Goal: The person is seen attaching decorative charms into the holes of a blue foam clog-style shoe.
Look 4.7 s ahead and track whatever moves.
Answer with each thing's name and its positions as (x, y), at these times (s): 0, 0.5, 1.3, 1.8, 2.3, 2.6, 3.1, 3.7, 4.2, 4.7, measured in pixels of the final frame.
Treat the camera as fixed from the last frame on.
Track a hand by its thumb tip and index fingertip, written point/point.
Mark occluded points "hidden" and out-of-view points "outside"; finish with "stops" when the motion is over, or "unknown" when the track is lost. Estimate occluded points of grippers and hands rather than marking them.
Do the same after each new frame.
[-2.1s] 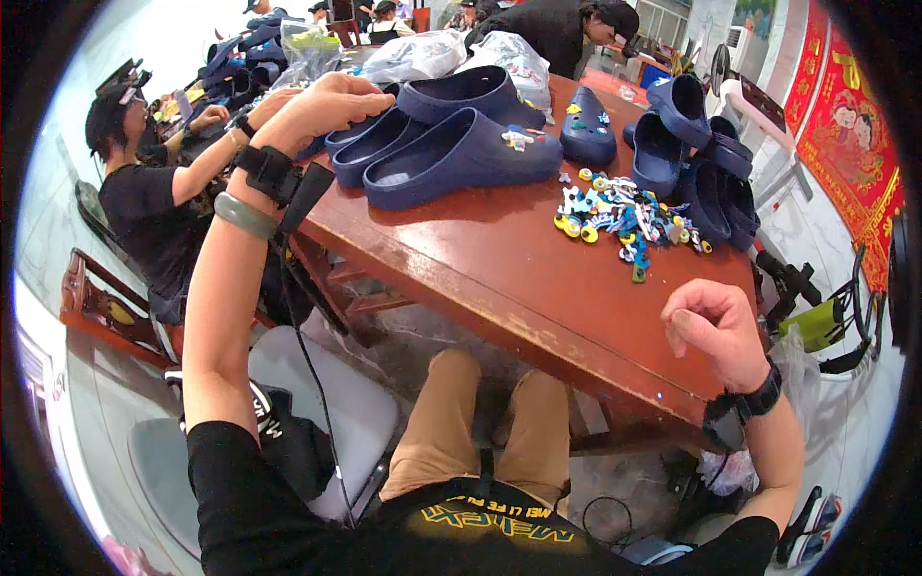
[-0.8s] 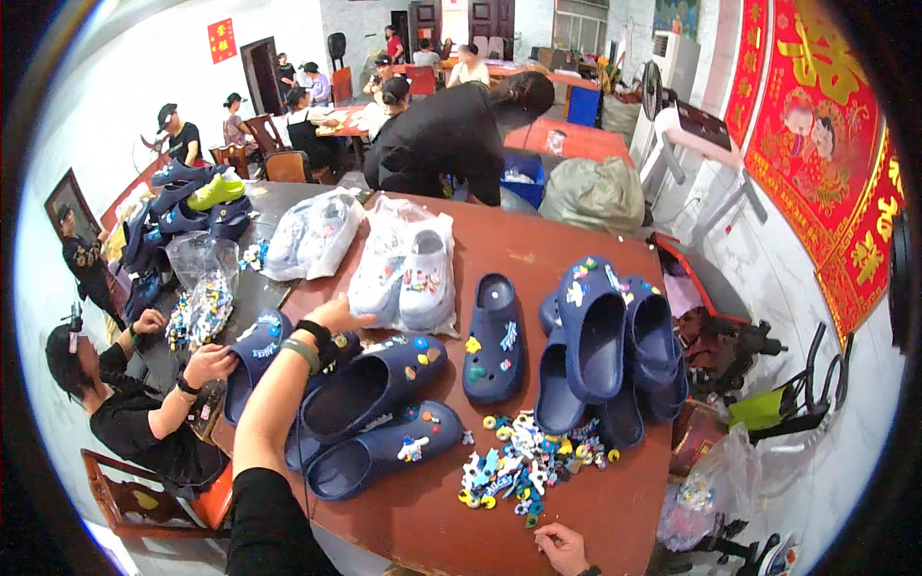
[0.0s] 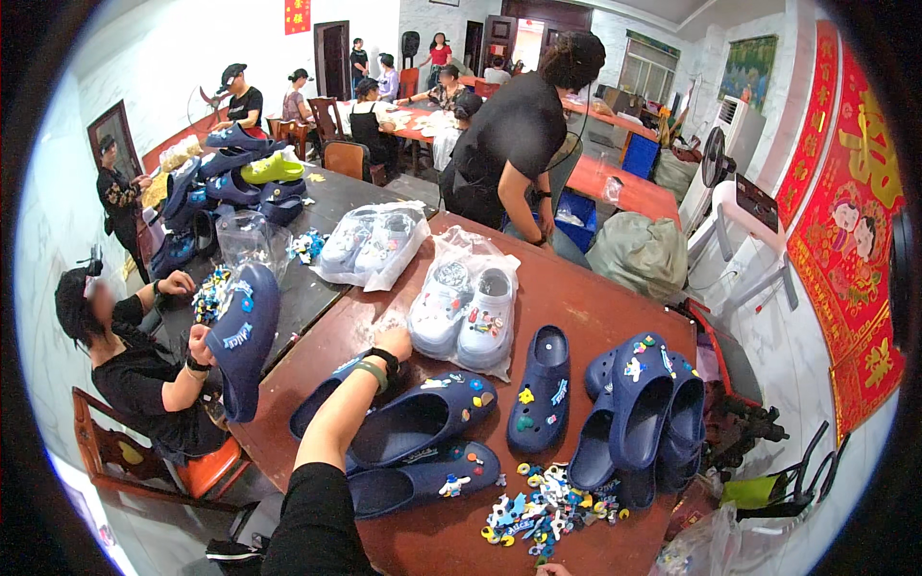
bagged pair of light blue clogs: (467, 305) (446, 309) (436, 314) stops
navy clog with colorful charms: (421, 415) (421, 415) (421, 415) (421, 415) (421, 415) (421, 415) (407, 419) (372, 403) (344, 375) (355, 380)
navy clog with white puppy charm: (424, 480) (424, 480) (424, 480) (424, 480) (424, 480) (424, 480) (433, 471) (415, 451) (389, 424) (393, 432)
navy clog with charms: (338, 458) (338, 458) (338, 458) (338, 458) (338, 458) (338, 458) (338, 458) (313, 447) (296, 429) (296, 424)
navy clog with charms: (323, 400) (323, 400) (323, 400) (323, 400) (323, 400) (323, 400) (323, 400) (323, 400) (301, 357) (303, 361)
left hand: (409, 347)/(400, 343) (381, 312)/(392, 314) (461, 319)/(445, 330) (451, 429)/(455, 397) (369, 479)/(386, 421) (406, 470)/(436, 448) (410, 462)/(423, 449) (387, 431)/(390, 428) (350, 400)/(354, 397) (372, 424)/(363, 418)

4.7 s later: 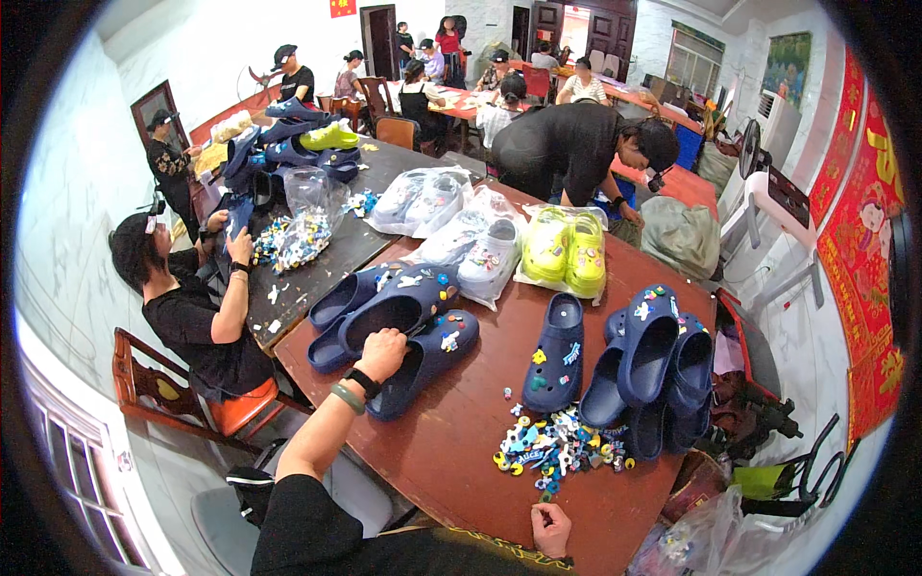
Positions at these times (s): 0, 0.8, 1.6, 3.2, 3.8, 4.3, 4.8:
left hand: (406, 352)/(398, 347) (553, 561)/(648, 531) outside (603, 494)/(654, 488) (577, 428)/(613, 468) (556, 415)/(561, 390) (475, 219)/(423, 190)
right hand: (533, 510)/(535, 508) (533, 508)/(534, 508) (534, 506)/(534, 504) (524, 517)/(525, 514) (541, 520)/(540, 518) (549, 535)/(550, 534) (541, 523)/(541, 520)

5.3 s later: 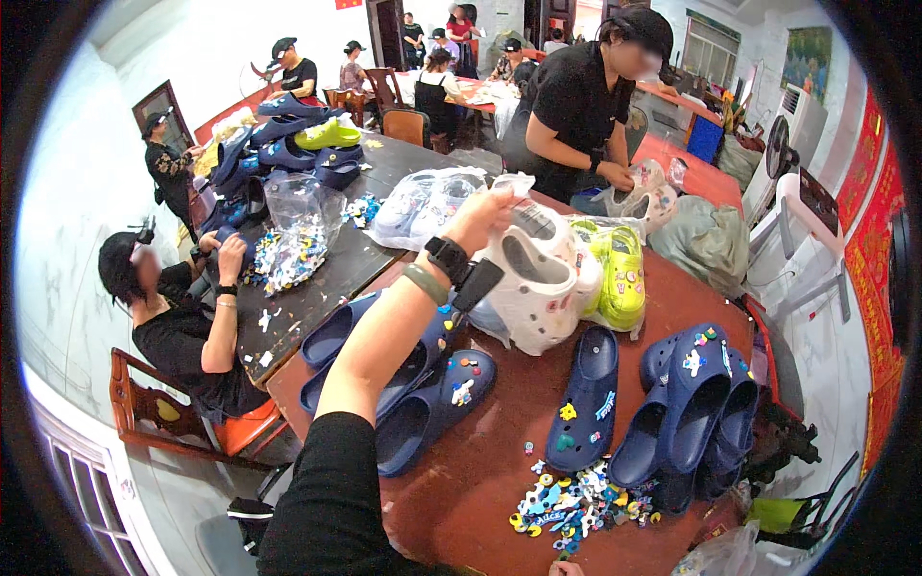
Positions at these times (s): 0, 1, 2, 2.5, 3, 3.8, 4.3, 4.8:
pair of white clogs with charms: (540, 276) (484, 454) (491, 454) (493, 452) (490, 456) (496, 461) (495, 453) (493, 448)
clear plastic shoe bag: (536, 268) (481, 461) (493, 467) (497, 467) (488, 472) (496, 474) (493, 465) (491, 461)
left hand: (506, 184)/(520, 197) (535, 509)/(551, 494) (503, 541)/(511, 499) (512, 511)/(524, 475) (475, 500)/(497, 497) (474, 521)/(490, 506) (504, 516)/(513, 491) (495, 514)/(501, 488)
right hand: (556, 567)/(556, 563) (546, 554)/(547, 551) (550, 550)/(553, 548) (554, 550)/(554, 548) outside unknown

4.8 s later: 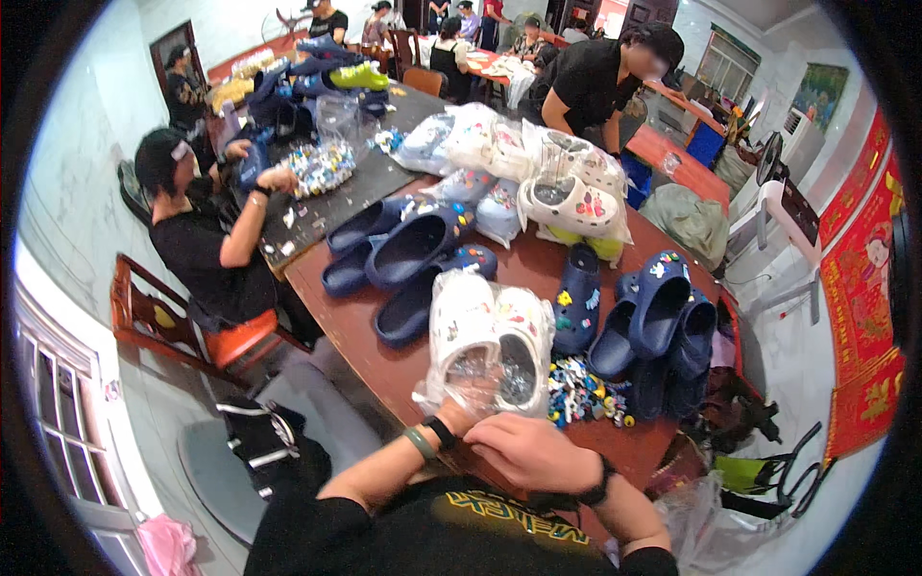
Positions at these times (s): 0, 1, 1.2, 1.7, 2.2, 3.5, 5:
pair of white clogs with charms: (490, 343) (497, 346) (494, 348) (502, 357) (519, 387) (525, 404) (534, 390)
clear plastic shoe bag: (487, 354) (500, 359) (498, 362) (505, 371) (523, 398) (515, 390) (500, 345)
left hand: (487, 404)/(495, 375) (493, 434)/(497, 425) (460, 395)/(452, 402) (444, 342)/(442, 337) (453, 345)/(466, 342) (455, 306)/(464, 313) (439, 325)/(467, 331)
right hand: (484, 456)/(474, 446) (503, 397)/(516, 379) (500, 388)/(512, 371) (513, 377)/(524, 372) (530, 438)/(532, 422) (549, 446)/(548, 432) (550, 433)/(554, 416)

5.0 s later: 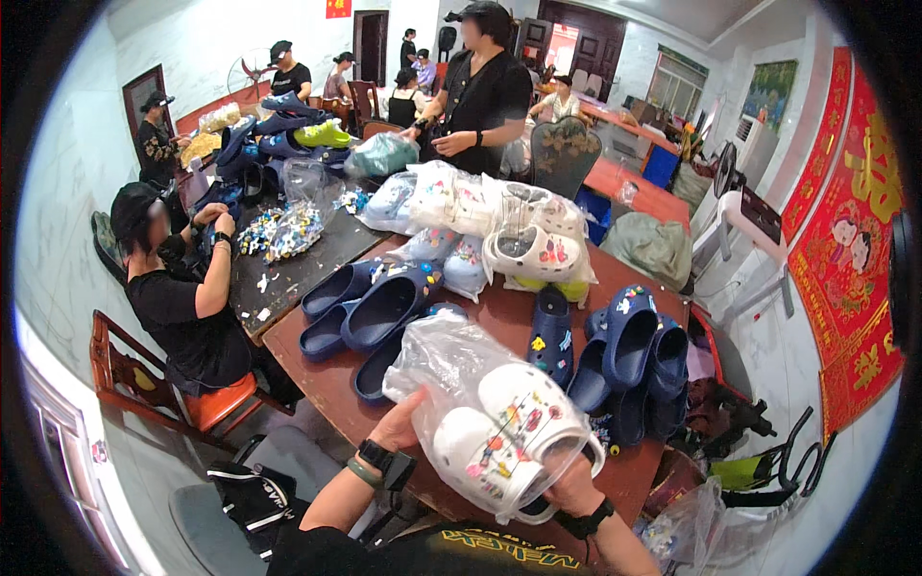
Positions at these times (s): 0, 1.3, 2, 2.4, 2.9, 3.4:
pair of white clogs with charms: (514, 436) (485, 407) (483, 370) (490, 399) (501, 445) (474, 405)
clear plastic shoe bag: (475, 396) (354, 365) (397, 399) (516, 441) (549, 428) (687, 528)
left hand: (414, 384)/(443, 387) (303, 353)/(298, 329) (293, 392)/(290, 360) (463, 389)/(471, 363) (524, 411)/(507, 370) (477, 428)/(461, 396)
right hand: (537, 473)/(537, 457) (491, 422)/(501, 414) (487, 426)/(490, 410) (576, 441)/(561, 419) (571, 490)/(556, 475) (677, 565)/(677, 561)

